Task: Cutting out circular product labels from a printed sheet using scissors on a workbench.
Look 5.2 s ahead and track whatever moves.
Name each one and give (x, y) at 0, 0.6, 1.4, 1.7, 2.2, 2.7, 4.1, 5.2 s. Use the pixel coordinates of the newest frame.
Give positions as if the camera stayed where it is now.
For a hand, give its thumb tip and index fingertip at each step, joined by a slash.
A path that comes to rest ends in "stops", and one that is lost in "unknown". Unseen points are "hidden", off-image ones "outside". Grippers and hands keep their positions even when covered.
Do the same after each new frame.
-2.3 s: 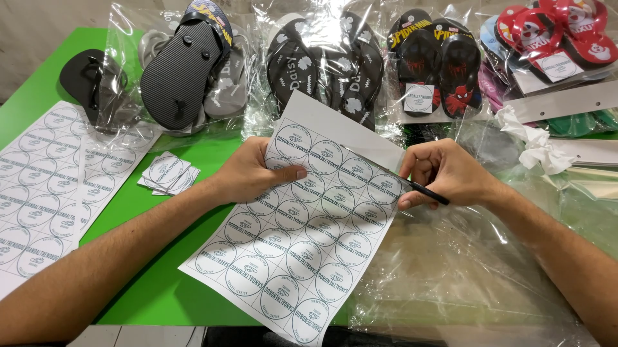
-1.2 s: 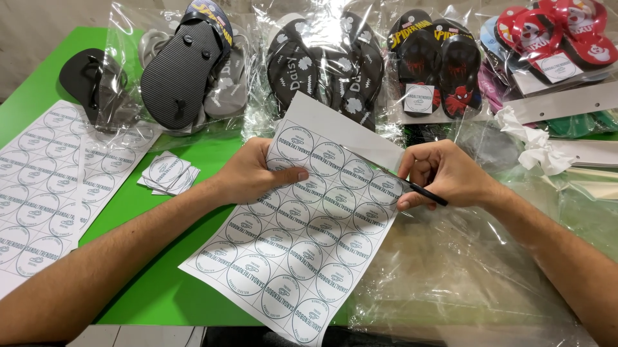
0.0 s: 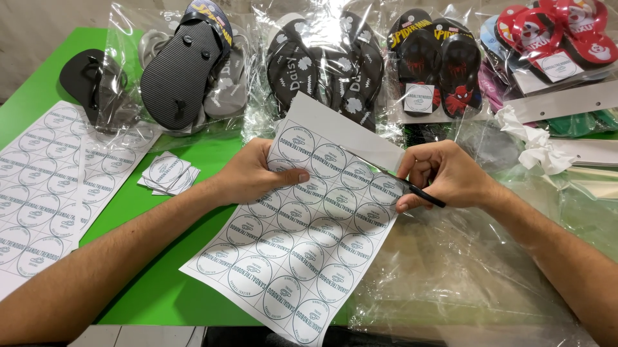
printed sheet of circular labels: (302, 220) (303, 220) (304, 220) (304, 220) (306, 222) (313, 221) (316, 226) (316, 227)

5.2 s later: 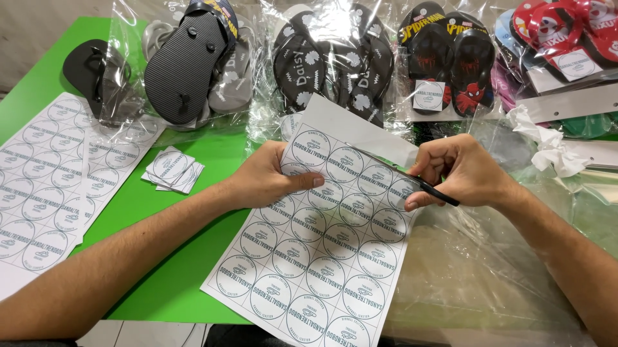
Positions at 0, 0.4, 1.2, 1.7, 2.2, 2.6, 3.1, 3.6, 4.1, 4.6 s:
left hand: (323, 181)/(322, 181) (322, 182)/(323, 180) (323, 172)/(309, 181) (321, 166)/(300, 177) (322, 167)/(305, 179) (321, 166)/(305, 179) (317, 171)/(310, 178) (318, 171)/(309, 179) stops
right hand: (408, 210)/(419, 186) (406, 210)/(416, 186) (407, 209)/(415, 186) (406, 211)/(416, 187) (404, 212)/(414, 188) (406, 210)/(412, 187) (403, 207)/(406, 179) stops

